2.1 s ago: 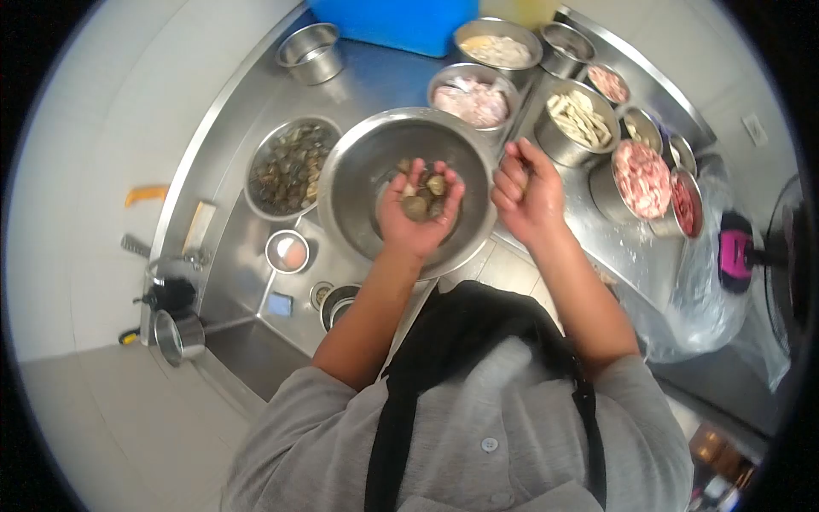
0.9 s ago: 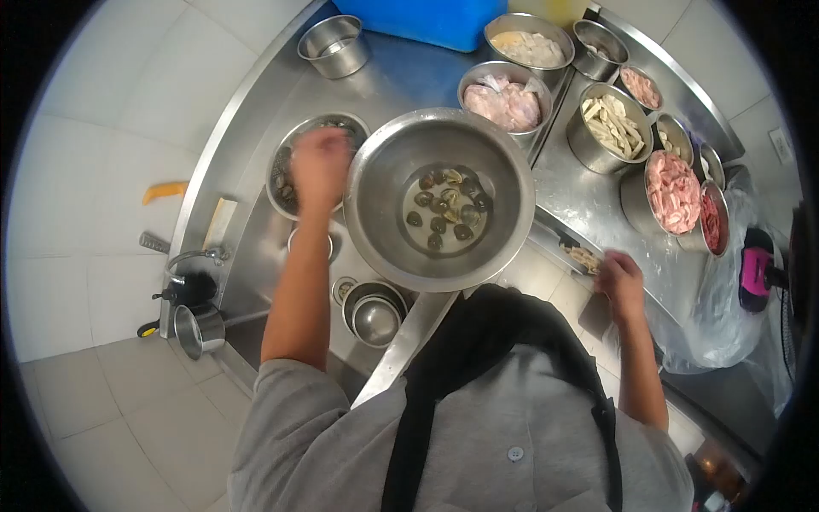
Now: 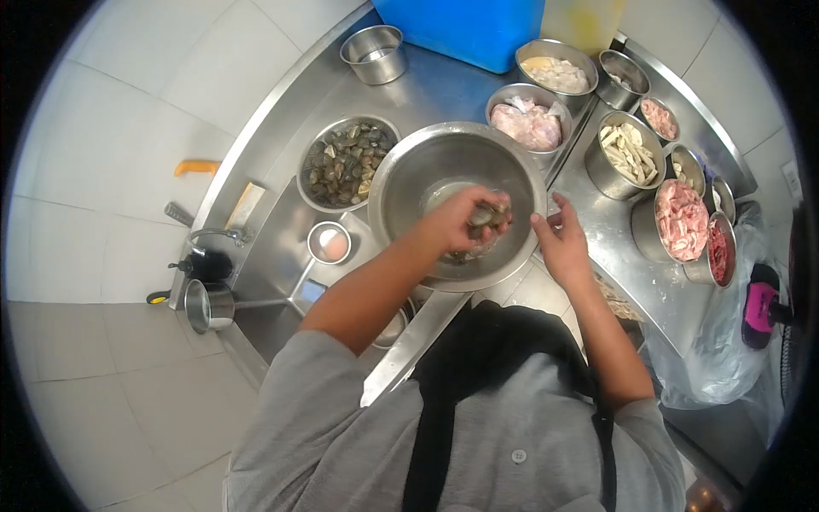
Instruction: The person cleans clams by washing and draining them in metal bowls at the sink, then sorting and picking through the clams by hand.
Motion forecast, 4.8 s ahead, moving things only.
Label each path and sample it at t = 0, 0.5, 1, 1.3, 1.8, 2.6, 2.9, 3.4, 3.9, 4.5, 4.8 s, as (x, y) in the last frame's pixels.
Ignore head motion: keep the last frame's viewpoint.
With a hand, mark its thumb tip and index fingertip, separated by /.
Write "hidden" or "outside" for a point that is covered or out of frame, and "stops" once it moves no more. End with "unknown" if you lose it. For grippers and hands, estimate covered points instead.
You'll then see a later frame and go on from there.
handful of clams: (488, 218) (453, 194) (452, 190) (457, 183) (465, 170) (439, 160) (437, 146) (433, 156) hidden hidden hidden
handful of clam shells: hidden hidden hidden hidden hidden hidden hidden hidden hidden (475, 198) (504, 180)
handful of clams: hidden hidden hidden hidden hidden hidden hidden hidden (442, 238) (444, 247) (448, 264)
left hand: (492, 203)/(505, 205) (419, 169)/(453, 148) (414, 169)/(441, 152) (476, 165)/(471, 156) (440, 173)/(439, 162) (397, 177)/(410, 148) (393, 154)/(410, 122) (398, 153)/(414, 137) (305, 164)/(305, 167) (457, 241)/(454, 214) (459, 272)/(457, 263)
right hand: (537, 217)/(547, 203) (475, 225)/(476, 197) (479, 190)/(486, 176) (458, 177)/(438, 176) (447, 163)/(420, 172) (504, 112)/(474, 120) (523, 90)/(479, 99) (430, 106)/(424, 108) (477, 252)/(448, 198) (490, 212)/(476, 198) (502, 190)/(490, 173)

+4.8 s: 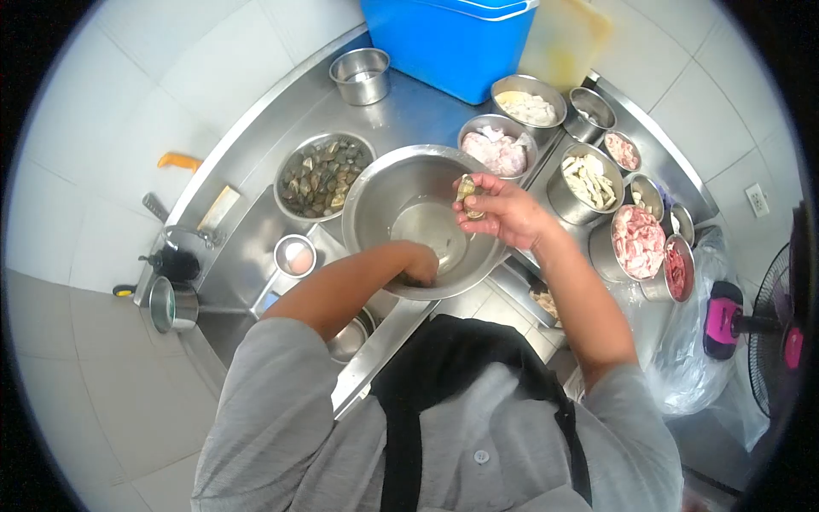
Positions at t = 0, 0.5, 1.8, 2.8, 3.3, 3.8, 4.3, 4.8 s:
handful of clam shells: (470, 196) (481, 198) (568, 298) (457, 199) (438, 217) hidden hidden hidden
handful of clams: (412, 278) (406, 287) (409, 204) (398, 197) (399, 203) hidden hidden hidden
single dark clam: hidden hidden hidden hidden hidden hidden (428, 210) (402, 231)
left hand: (422, 285)/(421, 277) (416, 292)/(423, 289) (394, 192)/(407, 181) (378, 179)/(403, 154) (385, 183)/(408, 159) (418, 226)/(412, 220) (443, 223)/(440, 210) (419, 232)/(412, 212)
right hand: (467, 204)/(458, 190) (488, 201)/(473, 181) (578, 287)/(565, 274) (435, 202)/(433, 181) (423, 216)/(419, 199) (552, 332)/(564, 326) (600, 385)/(601, 388) (501, 249)/(493, 237)

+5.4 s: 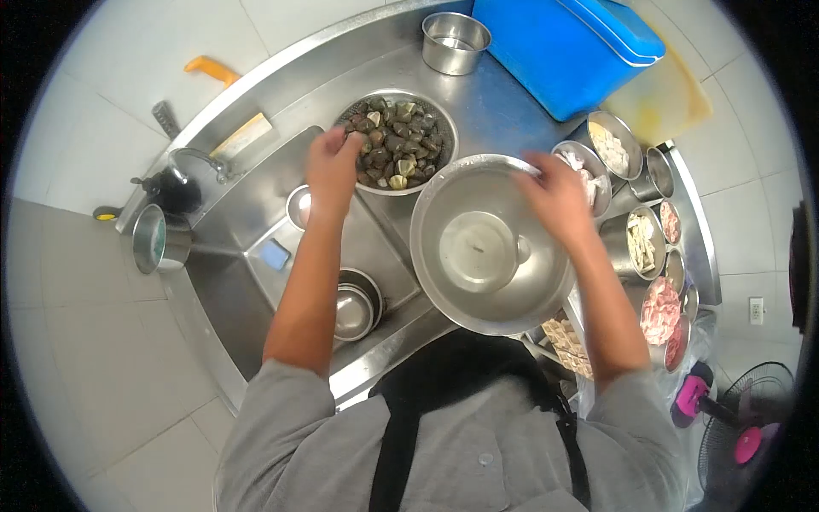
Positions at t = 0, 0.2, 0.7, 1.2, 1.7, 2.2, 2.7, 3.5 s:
large steel mixing bowl: (493, 246) (498, 245) (401, 240) (314, 269) (301, 246) (289, 248) (346, 249) (520, 231)
left hand: (368, 139)/(352, 136) (410, 227)/(395, 220) (358, 279)/(363, 272) (233, 197)/(241, 195) (223, 282)/(228, 289) (231, 306)/(236, 306) (299, 238)/(316, 228) (233, 178)/(224, 165)
right hand: (521, 176)/(534, 164) (568, 257)/(580, 262) (427, 323)/(434, 321) (296, 277)/(299, 279) (308, 214)/(308, 216) (270, 214)/(282, 207) (309, 354)/(298, 337) (568, 271)/(563, 266)

